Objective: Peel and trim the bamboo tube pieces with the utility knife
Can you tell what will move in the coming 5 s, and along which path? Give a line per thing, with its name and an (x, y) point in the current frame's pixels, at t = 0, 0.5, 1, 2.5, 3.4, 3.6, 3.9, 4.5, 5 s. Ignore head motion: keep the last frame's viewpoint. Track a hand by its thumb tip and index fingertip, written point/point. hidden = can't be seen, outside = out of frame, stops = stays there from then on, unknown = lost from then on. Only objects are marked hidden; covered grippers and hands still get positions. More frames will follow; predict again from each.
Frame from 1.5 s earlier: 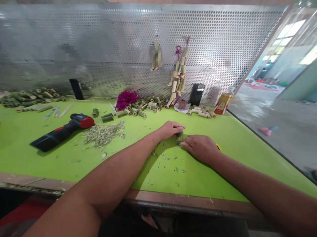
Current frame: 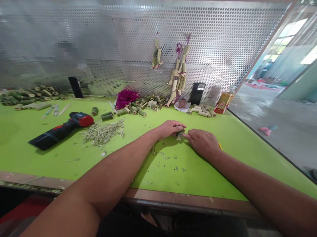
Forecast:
left hand: (183, 129)/(187, 127) (183, 128)/(186, 127) (184, 128)/(186, 127) (185, 129)/(186, 127) (186, 128)/(184, 130) (187, 129)/(185, 131) (187, 129)/(185, 131) (187, 128)/(185, 131) (186, 126)/(182, 132)
right hand: (185, 135)/(190, 139) (183, 138)/(188, 141) (181, 141)/(187, 143) (184, 136)/(191, 140) (182, 140)/(189, 142) (184, 135)/(190, 139) stops

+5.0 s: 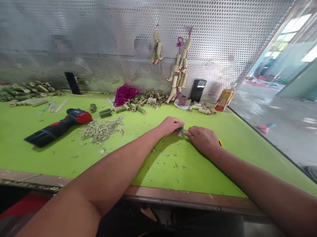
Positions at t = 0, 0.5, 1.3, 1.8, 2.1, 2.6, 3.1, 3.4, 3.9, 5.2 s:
right hand: (185, 132)/(190, 136) (183, 136)/(190, 140) (184, 135)/(190, 139) (184, 134)/(190, 138) (182, 137)/(188, 140) (184, 132)/(190, 136) (182, 139)/(188, 142) (186, 131)/(191, 135) (184, 134)/(190, 139) (185, 132)/(191, 136)

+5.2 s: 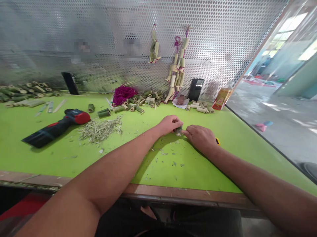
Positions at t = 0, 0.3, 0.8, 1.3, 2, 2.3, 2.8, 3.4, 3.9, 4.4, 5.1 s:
right hand: (183, 131)/(189, 135) (183, 130)/(189, 134) (182, 133)/(188, 137) (181, 134)/(188, 138) (183, 131)/(188, 135) (180, 137)/(186, 140) (183, 131)/(188, 135) (183, 130)/(189, 134) (182, 133)/(187, 137) (183, 130)/(188, 134) (180, 135)/(186, 138)

